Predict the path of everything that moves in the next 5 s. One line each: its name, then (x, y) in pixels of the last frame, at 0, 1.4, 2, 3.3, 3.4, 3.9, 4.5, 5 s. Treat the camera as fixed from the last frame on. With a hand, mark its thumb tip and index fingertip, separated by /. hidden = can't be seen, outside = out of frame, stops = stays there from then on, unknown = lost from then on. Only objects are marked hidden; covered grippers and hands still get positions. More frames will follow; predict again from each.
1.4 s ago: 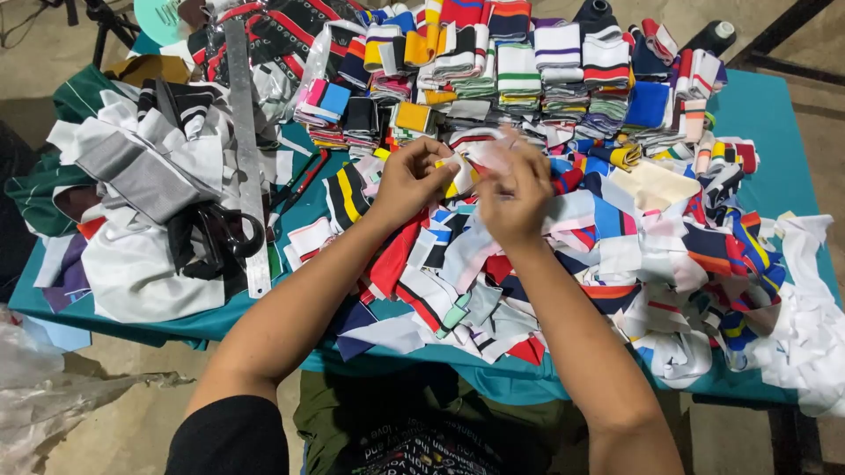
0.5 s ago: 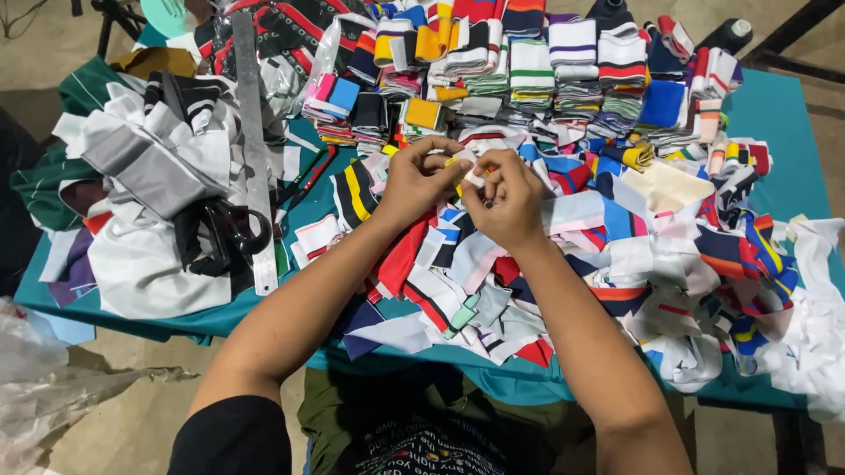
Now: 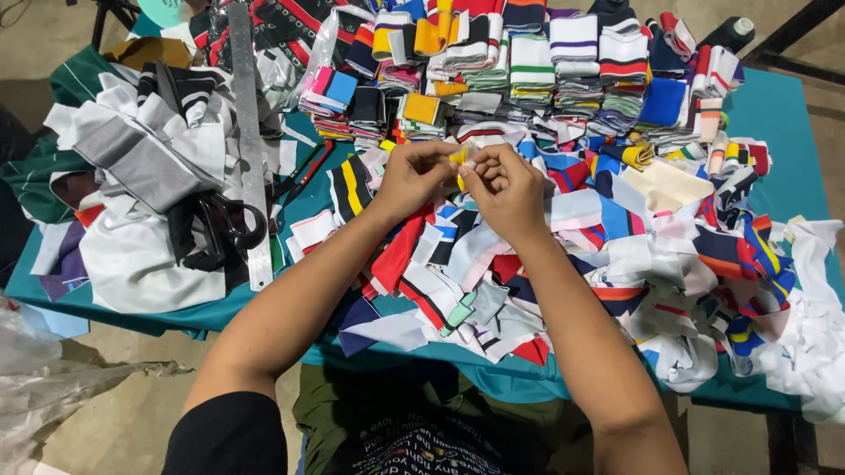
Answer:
yellow and white striped fabric piece: (461, 162) (481, 171) (474, 167) (479, 168) (480, 167) stops
left hand: (459, 162)/(469, 147) (478, 179)/(487, 168) (459, 166)/(477, 152) (464, 174)/(474, 153) (463, 175)/(477, 152) (466, 169)/(467, 158) (464, 167)/(473, 155) (464, 163)/(475, 146)
right hand: (465, 167)/(476, 163) (552, 225)/(565, 209) (492, 176)/(501, 109) (495, 166)/(485, 167) (499, 164)/(490, 163) (481, 169)/(480, 159) stops

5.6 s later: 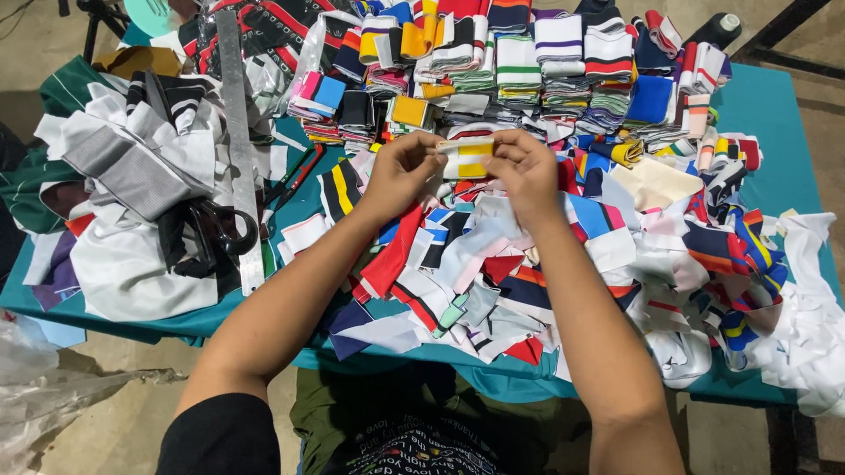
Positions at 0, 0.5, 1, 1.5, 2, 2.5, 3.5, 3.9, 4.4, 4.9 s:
yellow and white striped fabric piece: (467, 158) (467, 171) (462, 179) (462, 170) (461, 180) (385, 159) (337, 121) (319, 29) (305, 90) (304, 93)
left hand: (442, 156)/(450, 145) (451, 179)/(461, 168) (466, 185)/(470, 184) (457, 177)/(461, 166) (462, 187)/(465, 179) (372, 164)/(376, 168) (307, 129)/(311, 140) (294, 123)/(305, 146) (307, 122)/(318, 143) (308, 122)/(320, 144)
right hand: (483, 159)/(485, 142) (482, 157)/(486, 143) (480, 165)/(471, 153) (466, 163)/(466, 159) (467, 169)/(468, 164) (399, 147)/(393, 136) (346, 105)/(340, 96) (318, 31)/(318, 22) (311, 110)/(306, 100) (314, 104)/(305, 95)

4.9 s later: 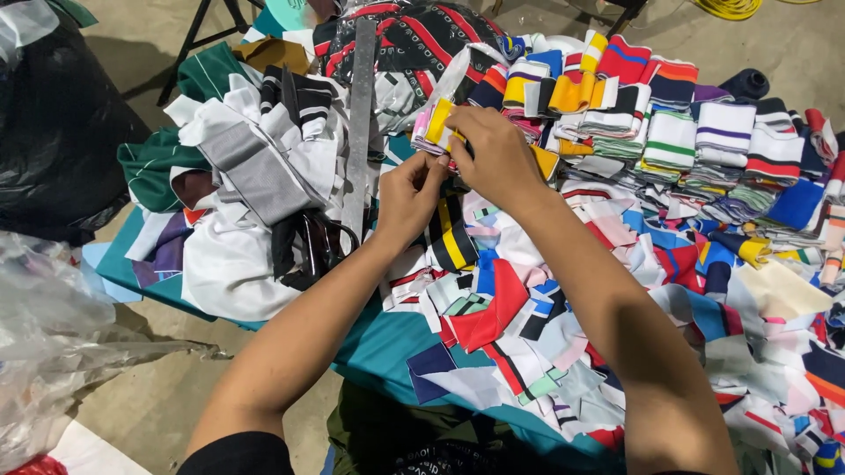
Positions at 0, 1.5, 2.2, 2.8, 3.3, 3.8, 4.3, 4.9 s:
yellow and white striped fabric piece: (440, 124) (450, 127) (461, 127) stops
blue, red and orange striped fabric piece: hidden hidden hidden hidden hidden hidden (707, 272) (750, 314)
heap of multicolored fabric scraps: (621, 323) (621, 323) (621, 323) (625, 338) (623, 336) (623, 328) (617, 334) (625, 342)
left hand: (442, 156)/(445, 179) (437, 145)/(426, 104) (446, 159)/(439, 114) (659, 254)/(628, 251) (646, 272)/(644, 262) (620, 270)/(595, 238) (620, 302)/(609, 293) (625, 263)/(600, 263)
right hand: (451, 139)/(445, 128) (463, 153)/(462, 107) (522, 191)/(525, 174) (639, 288)/(632, 283) (684, 295)/(732, 258) (715, 298)/(697, 306) (604, 242)/(595, 226) (745, 305)/(734, 292)

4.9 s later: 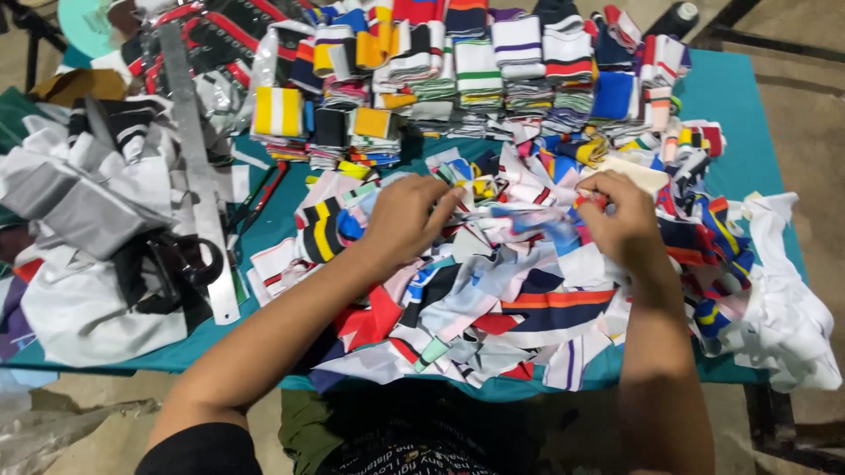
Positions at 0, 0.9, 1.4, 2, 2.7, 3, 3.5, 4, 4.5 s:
long white fabric strip with red stripe: (505, 212) (505, 212) (518, 221) (446, 187) (351, 220) (361, 223) (556, 214) (656, 218) (726, 226)
blue, red and orange striped fabric piece: (588, 211) (621, 222) (614, 223) (587, 197) (543, 216) (543, 216) hidden hidden hidden
heap of multicolored fabric scraps: (508, 270) (511, 272) (511, 272) (511, 272) (493, 271) (492, 269) (548, 258) (567, 271) (551, 263)
left hand: (460, 197)/(447, 203) (547, 172)/(571, 122) (547, 185)/(548, 181) (373, 212)/(386, 194) (383, 303)/(290, 235) (389, 299)/(317, 229) (467, 283)/(461, 222) (556, 264)/(592, 206) (611, 307)/(651, 219)
right hand: (586, 204)/(574, 195) (622, 210)/(616, 196) (596, 226)/(600, 192) (569, 196)/(568, 171) (374, 234)/(397, 173) (384, 231)/(387, 201) (583, 225)/(623, 196) (686, 240)/(729, 183) (522, 371)/(562, 360)

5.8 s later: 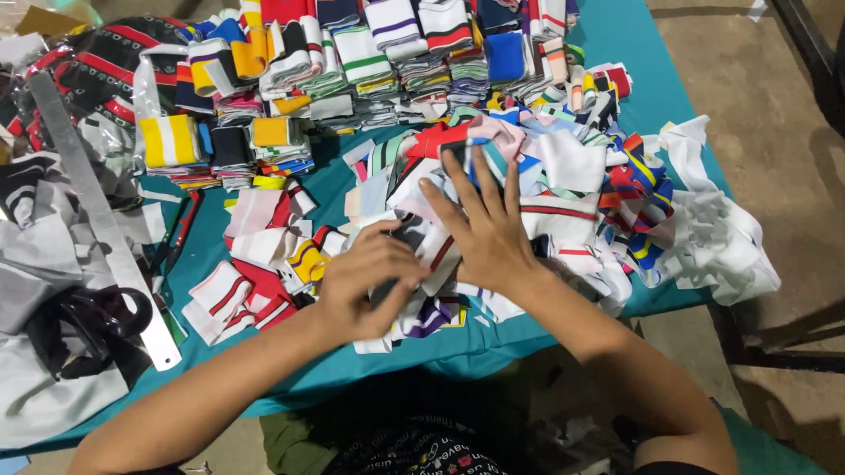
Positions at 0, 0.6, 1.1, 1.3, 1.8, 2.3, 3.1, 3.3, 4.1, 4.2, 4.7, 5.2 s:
long white fabric strip with red stripe: (554, 218) (554, 218) (554, 218) (554, 218) (557, 249) (244, 302) outside outside (272, 357) (281, 386) (326, 330) (271, 328)
heap of multicolored fabric scraps: (488, 218) (497, 220) (513, 216) (506, 215) stops
left hand: (418, 284)/(431, 279) (436, 297)/(433, 284) (551, 195)/(565, 182) (561, 196)/(576, 187) (521, 241)/(542, 239) (277, 238)/(283, 227) (279, 317)/(305, 284) (262, 318)/(246, 262) (297, 289)/(317, 239) (326, 290)/(332, 251) (383, 320)/(357, 289) (351, 314)/(388, 331)
right hand: (438, 226)/(416, 179) (614, 222)/(640, 219) (610, 218)/(661, 187) (567, 226)/(605, 184) (498, 274)/(525, 222) (350, 271)/(336, 250) (174, 376)/(155, 366) (221, 296)/(202, 288) (362, 331)/(371, 318) (371, 326)/(375, 333) (412, 239)/(398, 224) (344, 251)/(332, 218)

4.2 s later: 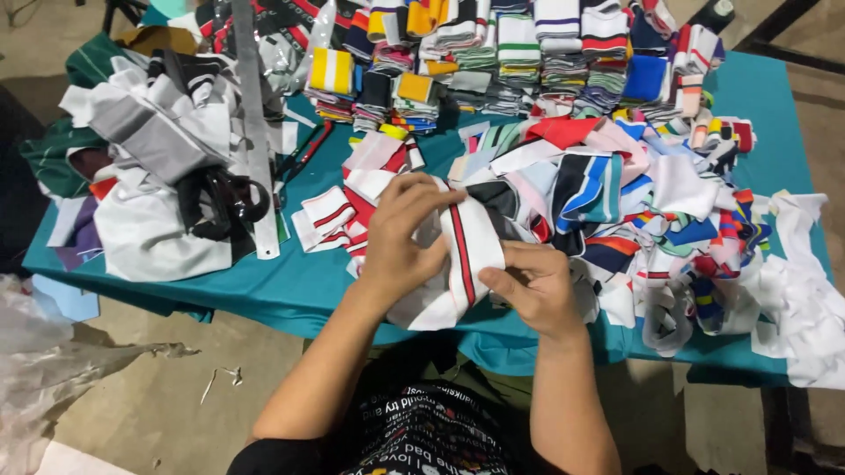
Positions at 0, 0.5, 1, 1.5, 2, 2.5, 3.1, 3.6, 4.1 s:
long white fabric strip with red stripe: (462, 253) (508, 230) (488, 206) (481, 215) (463, 257) (450, 245) (432, 233) (381, 225) (387, 228)
left hand: (442, 230)/(465, 194) (482, 272)/(471, 236) (458, 257)/(480, 285) (479, 274)/(488, 257) (436, 198)/(449, 192) (430, 203)/(444, 234) (428, 210)/(439, 146) (357, 162)/(332, 109) (300, 215)/(291, 228)
right hand: (477, 270)/(476, 279) (535, 207)/(524, 191) (487, 192)/(482, 163) (482, 205)/(468, 163) (498, 270)/(474, 242) (463, 257)/(452, 220) (445, 272)/(449, 284) (445, 298)/(438, 285) (454, 232)/(442, 227)

